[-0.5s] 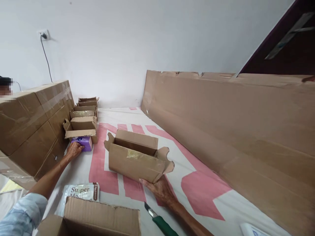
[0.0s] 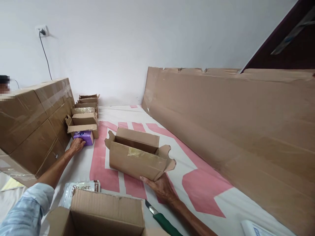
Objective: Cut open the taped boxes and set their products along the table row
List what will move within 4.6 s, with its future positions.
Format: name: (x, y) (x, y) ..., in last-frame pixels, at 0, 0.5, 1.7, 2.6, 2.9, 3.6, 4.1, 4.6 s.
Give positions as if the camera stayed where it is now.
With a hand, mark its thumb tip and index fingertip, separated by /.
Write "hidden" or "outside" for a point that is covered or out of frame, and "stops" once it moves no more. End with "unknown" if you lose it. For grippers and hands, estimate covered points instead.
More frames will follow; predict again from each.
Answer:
Super Meal snack pouch: (81, 193) (81, 193) (77, 184) (78, 159) (78, 160) (79, 159) stops
open taped cardboard box: (138, 155) (136, 157) (74, 152) (74, 145) stops
open cardboard box with tabbed flaps: (103, 218) (103, 218) (103, 218) (103, 218) (103, 218) (103, 218) outside outside
right hand: (141, 176)/(143, 167) (141, 175)/(143, 163) (88, 166)/(91, 148) (130, 191)/(126, 180) (146, 206)/(139, 192) outside outside outside

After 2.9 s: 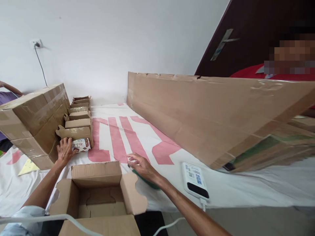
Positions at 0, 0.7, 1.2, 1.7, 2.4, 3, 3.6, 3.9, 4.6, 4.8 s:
Super Meal snack pouch: (80, 145) (81, 144) (82, 143) (82, 144) (80, 144) (74, 154) stops
open cardboard box with tabbed flaps: (98, 198) (98, 198) (98, 197) (99, 197) (97, 194) (98, 191) (100, 190) (103, 184) (83, 169) (83, 170)
left hand: (76, 149)/(72, 140) (76, 143)/(74, 139) (78, 143)/(75, 139) (77, 148)/(75, 138) (74, 142)/(71, 139) (65, 190)/(66, 178) (81, 235)/(74, 187) (85, 232)/(77, 183) (62, 184)/(63, 168) (63, 183)/(63, 167)
right hand: (127, 161)/(124, 157) (132, 182)/(127, 180) (130, 195)/(127, 192) (130, 196)/(130, 198) (129, 201)/(125, 197) (143, 203)/(131, 186) (135, 202)/(131, 191) unknown

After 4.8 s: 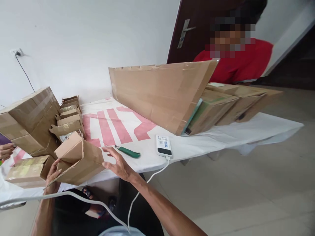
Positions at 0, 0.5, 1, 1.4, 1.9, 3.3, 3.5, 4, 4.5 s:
open cardboard box with tabbed flaps: (80, 161) (98, 158) (98, 159) (100, 155) (101, 155) (103, 157) stops
small blue-edged white sticker: hidden (84, 170) (86, 165) (86, 157) (89, 159) stops
left hand: (62, 167)/(62, 158) (75, 153)/(79, 147) (84, 149)/(87, 142) (85, 158)/(84, 150) (94, 163)/(92, 157) (92, 163)/(93, 157) (91, 162)/(93, 158) (90, 159)/(92, 162) (85, 161)/(86, 164)
right hand: (102, 162)/(100, 149) (114, 143)/(113, 145) (104, 150)/(108, 130) (104, 152)/(111, 145) (107, 161)/(111, 147) (107, 175)/(104, 156) (107, 175)/(104, 156) (107, 175)/(104, 156) (107, 173)/(104, 154)

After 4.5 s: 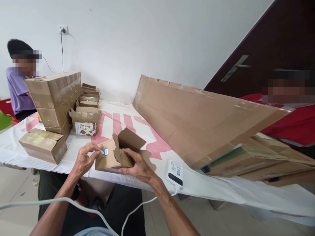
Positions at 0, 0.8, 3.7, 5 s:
open cardboard box with tabbed flaps: (118, 153) (114, 155) (115, 148) (117, 152)
small scrap of tape and label: (101, 151) (39, 128) hidden hidden
left hand: (100, 151)/(100, 154) (41, 129)/(38, 131) unknown

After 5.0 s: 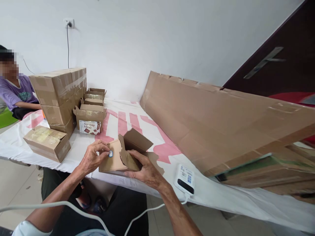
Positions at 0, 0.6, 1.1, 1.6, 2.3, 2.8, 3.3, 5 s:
open cardboard box with tabbed flaps: (123, 156) (122, 145) (123, 138) stops
small blue-edged white sticker: (110, 154) (103, 148) (102, 155) (109, 158) (107, 164) (108, 165) (109, 164) (102, 167)
left hand: (110, 152)/(110, 154) (99, 148)/(100, 150) (98, 153)/(99, 156) (110, 161)/(107, 160) (107, 163)/(106, 160) (108, 165)/(107, 167) (103, 170)/(112, 170) (58, 132)/(58, 134)
right hand: (123, 173)/(123, 153) (120, 158)/(122, 140) (106, 153)/(106, 146) (108, 161)/(108, 167) (110, 164)/(109, 167) (109, 165)/(110, 168) (112, 164)/(109, 171) (103, 169)/(106, 175)

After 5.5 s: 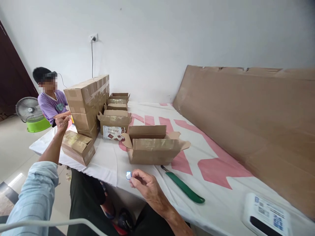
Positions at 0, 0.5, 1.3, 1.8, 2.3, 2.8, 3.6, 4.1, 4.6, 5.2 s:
small blue-edged white sticker: (129, 175) (130, 174) (132, 170) (130, 169) (80, 131) (70, 113) hidden hidden hidden hidden
right hand: (130, 178)/(134, 184) (131, 177)/(135, 183) (133, 173)/(134, 178) (128, 171)/(128, 177) (129, 172)/(127, 172) (134, 175)/(132, 175) (133, 174)/(131, 175) (132, 175)/(131, 175) (132, 175)/(130, 176) (158, 158)/(157, 152)

